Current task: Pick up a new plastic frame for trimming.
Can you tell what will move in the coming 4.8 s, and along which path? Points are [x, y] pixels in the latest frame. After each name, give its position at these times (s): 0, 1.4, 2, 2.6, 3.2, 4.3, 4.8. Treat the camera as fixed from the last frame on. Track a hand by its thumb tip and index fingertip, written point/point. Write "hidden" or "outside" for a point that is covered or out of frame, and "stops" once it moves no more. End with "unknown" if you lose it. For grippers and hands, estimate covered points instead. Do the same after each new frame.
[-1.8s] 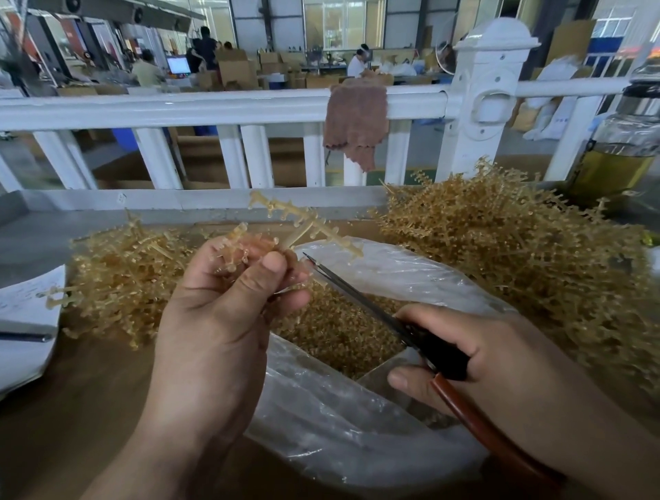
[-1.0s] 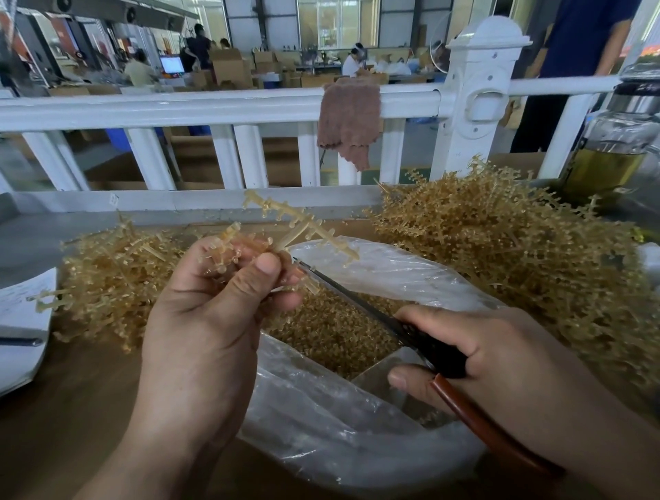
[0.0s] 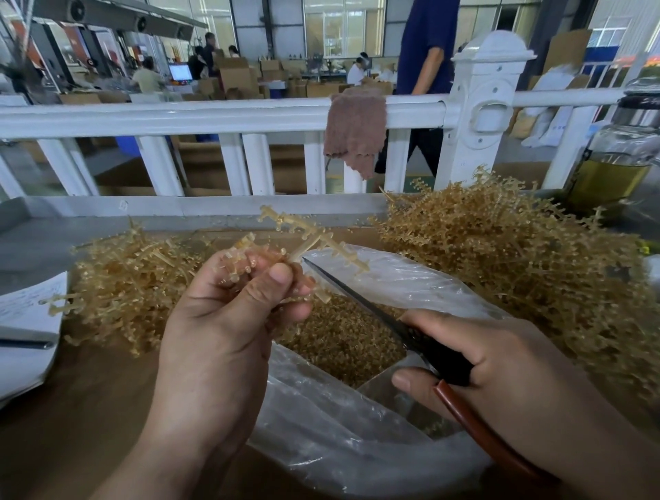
amber branched plastic frame: [290, 256] [300, 261] [297, 262] [298, 263] [296, 264] [300, 270] [295, 268]
left hand: [295, 273]/[280, 271] [295, 275]/[291, 274] [295, 281]/[292, 278] [299, 276]/[293, 277] [302, 278]/[294, 280] [297, 282]/[294, 284] [289, 277]/[287, 281]
right hand: [405, 391]/[393, 339] [402, 392]/[390, 329] [399, 382]/[387, 322] [396, 395]/[384, 318] [398, 387]/[388, 338] [398, 389]/[389, 330] [397, 399]/[393, 319]

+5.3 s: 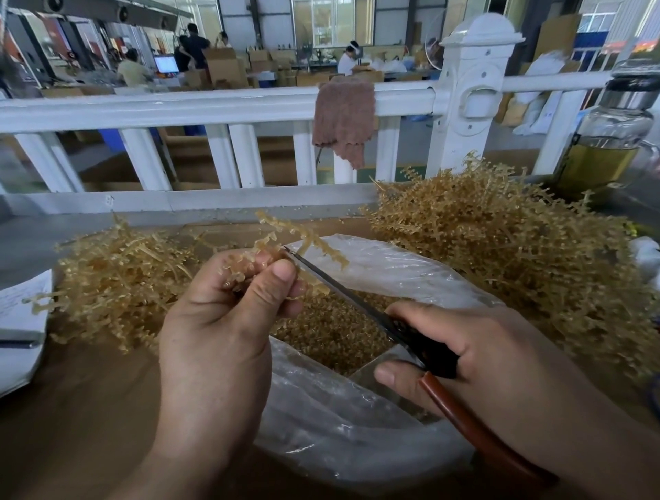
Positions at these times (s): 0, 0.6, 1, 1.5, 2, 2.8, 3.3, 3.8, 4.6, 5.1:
amber branched plastic frame: [286, 256] [290, 259] [288, 260] [295, 271] [293, 289] [302, 299] [296, 302] [312, 311] [315, 311] [318, 313]
left hand: [280, 267]/[284, 270] [286, 270]/[288, 271] [286, 269]/[289, 270] [265, 256]/[284, 265] [265, 262]/[281, 270] [276, 263]/[290, 262] [270, 265]/[282, 270] [291, 268]/[301, 285] [293, 270]/[307, 281] [294, 273]/[307, 286]
right hand: [381, 381]/[372, 312] [398, 375]/[383, 309] [393, 375]/[379, 320] [388, 374]/[379, 321] [377, 381]/[377, 330] [381, 375]/[387, 337] [377, 378]/[374, 335] [377, 365]/[381, 334] [378, 367]/[374, 327] [385, 371]/[374, 321]

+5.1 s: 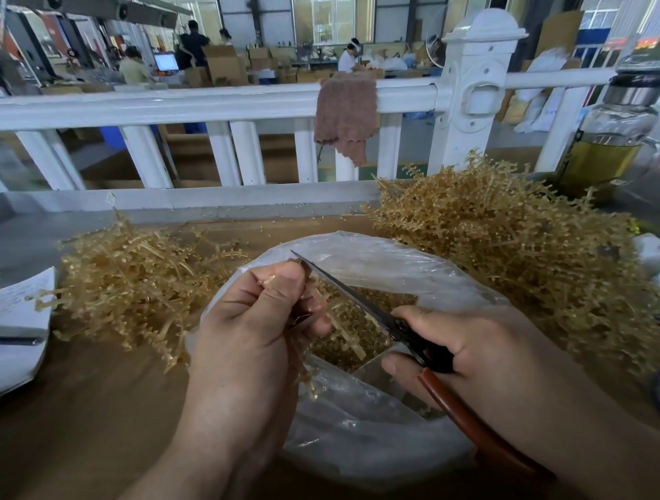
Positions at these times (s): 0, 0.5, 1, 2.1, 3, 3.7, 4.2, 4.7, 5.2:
scissors with red-brown handles: [415, 341] [437, 317] [470, 293] [418, 330] [417, 338] stops
amber branched plastic frame: [322, 309] [340, 306] [372, 284] [247, 236] [272, 229] [284, 233] stops
left hand: [298, 270]/[310, 283] [323, 264]/[324, 288] [356, 293]/[363, 286] [255, 251]/[253, 263] [276, 257]/[269, 267] [282, 265]/[284, 270] stops
right hand: [388, 367]/[377, 317] [393, 337]/[386, 277] [414, 315]/[416, 263] [383, 373]/[368, 296] [384, 381]/[379, 321] [388, 376]/[383, 312] [389, 376]/[383, 313] [392, 376]/[380, 286] [390, 370]/[383, 277]

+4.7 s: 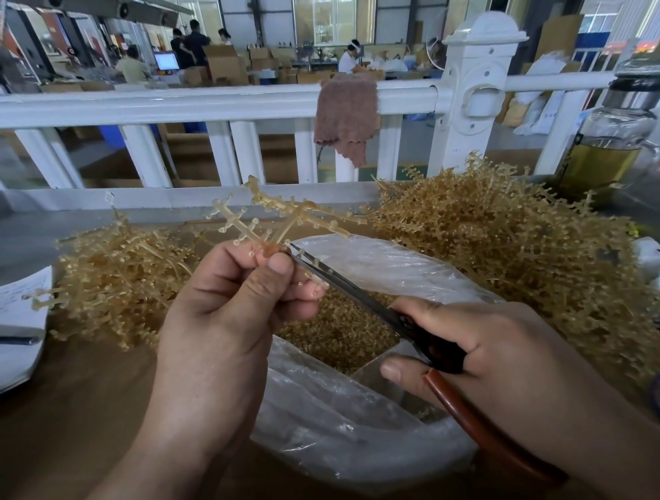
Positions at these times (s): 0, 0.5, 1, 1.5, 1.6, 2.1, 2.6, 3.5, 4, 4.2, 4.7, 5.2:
amber branched plastic frame: [283, 234] [283, 236] [284, 237] [283, 236] [284, 235] [284, 235] [284, 234] [290, 239] [292, 239] [293, 240] [292, 243] [295, 250]
left hand: [281, 266]/[279, 273] [283, 266]/[281, 273] [282, 264]/[281, 276] [283, 266]/[281, 275] [283, 266]/[281, 275] [283, 268]/[287, 271] [284, 267]/[286, 274] [287, 268]/[289, 274] [299, 266]/[293, 276] [293, 269]/[294, 275] stops
right hand: [391, 379]/[380, 288] [389, 374]/[383, 280] [386, 377]/[379, 317] [391, 379]/[379, 315] [394, 380]/[380, 315] [390, 379]/[383, 306] [395, 378]/[383, 301] [393, 368]/[390, 316] [397, 368]/[387, 314] [395, 365]/[397, 318] [399, 367]/[398, 323] [397, 378]/[394, 290]

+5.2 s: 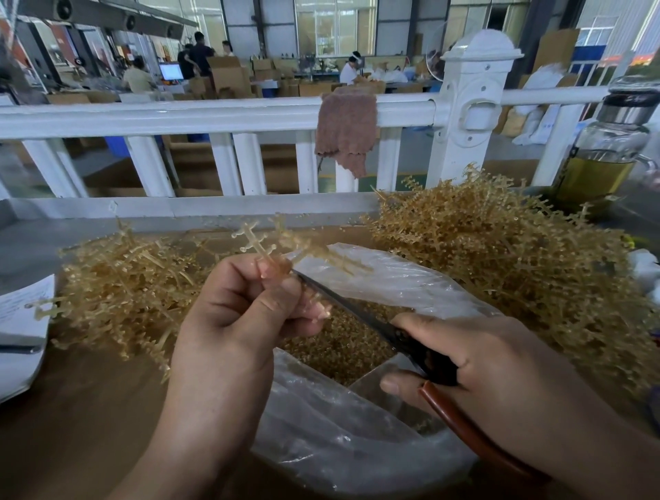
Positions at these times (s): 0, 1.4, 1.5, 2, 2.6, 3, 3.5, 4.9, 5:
scissors with red-brown handles: [417, 353] [434, 324] [434, 320] [422, 336] [407, 355] stops
amber branched plastic frame: [293, 263] [344, 291] [341, 292] [321, 282] [283, 261] [280, 260] [285, 258] [297, 268] [296, 268]
left hand: [287, 283]/[288, 287] [319, 320]/[317, 279] [309, 316]/[310, 295] [301, 301]/[292, 287] [273, 277]/[271, 280] [276, 270]/[267, 282] [274, 276]/[273, 283] [282, 283]/[286, 286] [282, 282]/[286, 284]
right hand: [392, 391]/[390, 302] [403, 346]/[379, 306] [403, 345]/[380, 299] unknown

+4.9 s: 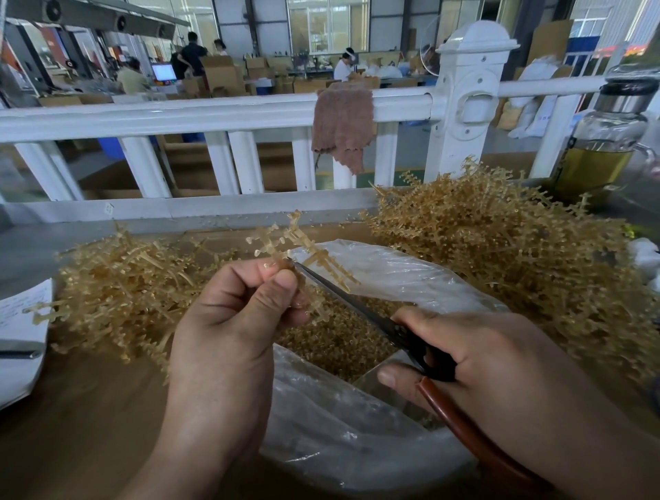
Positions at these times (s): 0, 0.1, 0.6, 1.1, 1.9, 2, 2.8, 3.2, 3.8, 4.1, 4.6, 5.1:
amber branched plastic frame: [299, 264] [299, 264] [301, 264] [305, 265] [315, 276] [310, 284] [313, 281] [321, 284] [325, 285] stops
left hand: [285, 279]/[289, 282] [285, 278]/[288, 280] [286, 279]/[290, 281] [289, 279]/[291, 284] [298, 280]/[295, 287] [287, 266]/[291, 285] [282, 265]/[295, 287] [290, 274]/[303, 290] [292, 273]/[306, 293] [290, 273]/[303, 289] [289, 275]/[304, 290] [298, 272]/[307, 293]
right hand: [391, 382]/[382, 323] [392, 382]/[383, 327] [390, 381]/[381, 311] [383, 385]/[384, 308] [380, 370]/[387, 331] [387, 366]/[388, 334] [384, 385]/[387, 329] [385, 384]/[385, 332] [389, 377]/[391, 312] [389, 374]/[394, 318] [390, 375]/[393, 326] [384, 388]/[382, 312]

